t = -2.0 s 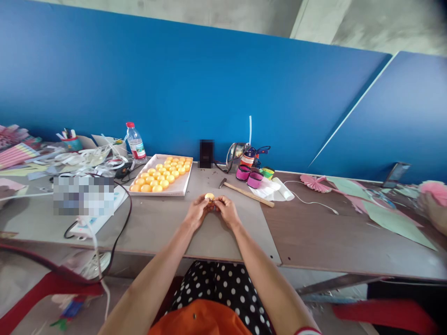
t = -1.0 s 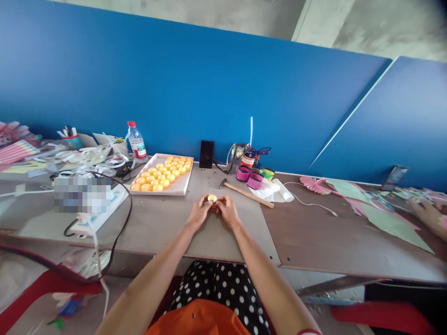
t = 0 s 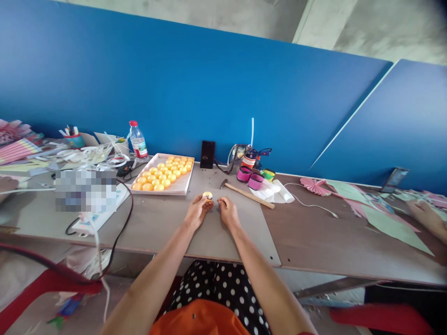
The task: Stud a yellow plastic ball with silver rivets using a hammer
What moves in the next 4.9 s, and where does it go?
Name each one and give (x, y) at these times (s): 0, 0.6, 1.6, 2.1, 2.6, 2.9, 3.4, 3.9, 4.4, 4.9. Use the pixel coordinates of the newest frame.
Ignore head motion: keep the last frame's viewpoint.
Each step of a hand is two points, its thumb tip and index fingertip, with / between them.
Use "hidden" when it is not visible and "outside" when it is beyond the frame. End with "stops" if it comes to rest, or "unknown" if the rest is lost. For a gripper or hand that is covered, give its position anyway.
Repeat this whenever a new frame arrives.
right hand: (221, 201)/(217, 202) (222, 200)/(221, 198) (219, 202)/(219, 201) (218, 203)/(218, 203) (219, 202)/(218, 203) (218, 203)/(218, 203) (219, 203)/(219, 203) (219, 203)/(220, 203) (227, 196)/(227, 200) (230, 196)/(229, 200)

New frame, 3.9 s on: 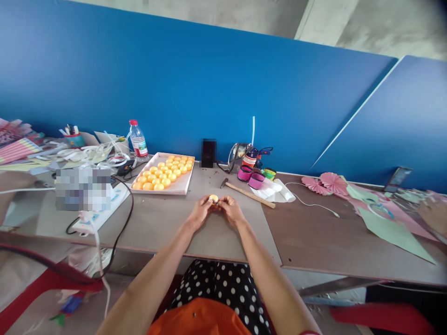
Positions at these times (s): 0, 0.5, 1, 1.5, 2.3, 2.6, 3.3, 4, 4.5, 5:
yellow plastic ball with silver rivets: (214, 199) (209, 196) (207, 195) (207, 197) (206, 191) (211, 183) stops
wooden-handled hammer: (247, 194) (247, 194) (247, 194) (247, 194) (246, 195) (246, 188) (236, 188) (234, 186) (235, 189) (237, 188)
left hand: (214, 200)/(216, 198) (208, 195)/(212, 198) (203, 193)/(209, 196) (210, 198)/(208, 194) (212, 192)/(206, 188) (217, 186)/(213, 180) (214, 184)/(211, 179) (215, 186)/(213, 180) (215, 185)/(212, 179) (217, 181)/(214, 178)
right hand: (219, 202)/(221, 202) (228, 195)/(227, 199) (230, 195)/(230, 199) (224, 194)/(224, 198) (239, 191)/(238, 190) (241, 184)/(239, 181) (234, 187)/(231, 188) (231, 187)/(227, 186) (234, 188)/(231, 188) (235, 187)/(232, 187)

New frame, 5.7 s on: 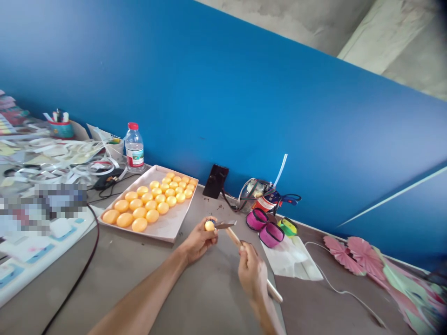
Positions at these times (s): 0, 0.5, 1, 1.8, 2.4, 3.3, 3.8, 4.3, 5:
yellow plastic ball with silver rivets: (210, 226) (212, 224) (209, 226) (208, 223) (204, 226) (202, 232) (202, 231) (210, 247) (209, 244)
wooden-handled hammer: (248, 256) (252, 254) (244, 255) (252, 254) (254, 259) (260, 263) stops
black smartphone: (215, 181) (215, 181) (215, 181) (215, 181) (215, 181) (215, 182) (220, 187) (233, 219) (229, 214)
left hand: (220, 234)/(217, 223) (206, 216)/(216, 223) (204, 214)/(214, 228) (203, 213)/(212, 224) (204, 218)/(206, 218) (206, 220)/(203, 218) (203, 212)/(203, 213) (221, 231)/(225, 222) (219, 227)/(219, 218)
right hand: (247, 251)/(241, 248) (249, 253)/(244, 246) (243, 251)/(237, 246) (247, 250)/(244, 242) (243, 247)/(242, 245) (223, 182)/(226, 181) (228, 184)/(229, 184) (246, 216)/(243, 211) (238, 224)/(240, 212)

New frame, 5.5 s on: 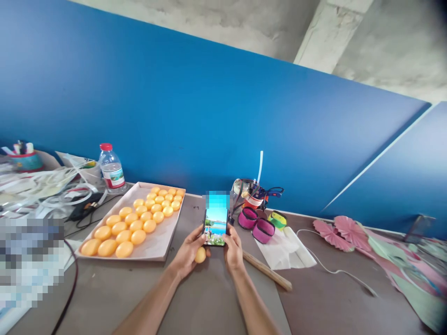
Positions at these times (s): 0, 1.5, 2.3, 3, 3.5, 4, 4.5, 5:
black smartphone: (216, 221) (219, 224) (219, 225) (226, 227) (220, 226) (223, 227) (218, 224) (218, 224)
left hand: (208, 235)/(208, 224) (206, 232)/(210, 227) (207, 233)/(210, 228) (213, 238)/(217, 232) (208, 234)/(210, 228) (210, 237)/(213, 231) (207, 233)/(208, 227) (206, 232)/(210, 227)

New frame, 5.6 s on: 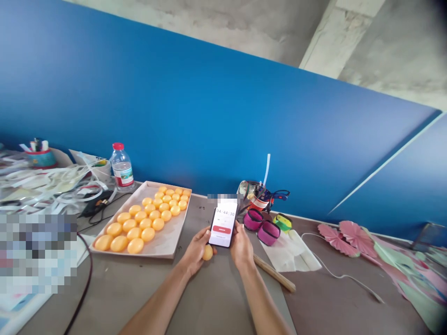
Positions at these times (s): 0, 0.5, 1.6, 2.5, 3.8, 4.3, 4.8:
yellow plastic ball with silver rivets: (207, 252) (203, 247) (205, 246) (202, 242) (215, 234) (218, 238) (221, 239)
black smartphone: (223, 222) (213, 216) (208, 190) stops
left hand: (213, 230)/(216, 226) (205, 225)/(211, 223) (207, 225)/(210, 228) (203, 224)/(206, 225) (219, 239)/(214, 226) (219, 247)/(220, 232) (221, 248)/(222, 234)
right hand: (241, 224)/(230, 217) (223, 213)/(220, 212) (214, 190)/(213, 191) (221, 222)/(218, 220) (220, 240)/(218, 232) (226, 237)/(217, 238) (229, 235)/(217, 238)

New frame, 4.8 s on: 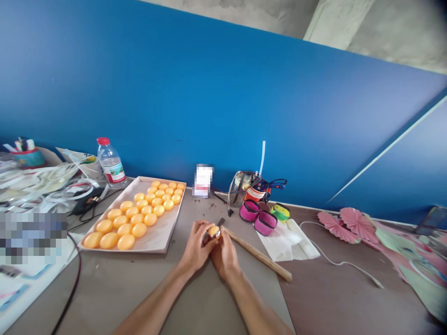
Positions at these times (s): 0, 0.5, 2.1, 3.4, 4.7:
yellow plastic ball with silver rivets: (214, 232) (216, 232) hidden (202, 230) (188, 223)
wooden-handled hammer: (254, 251) (254, 251) (254, 251) (240, 247) (223, 240)
right hand: (222, 227)/(210, 231) (223, 225)/(210, 233) (211, 240)/(208, 234) (221, 239)/(214, 231) (209, 246)/(208, 235)

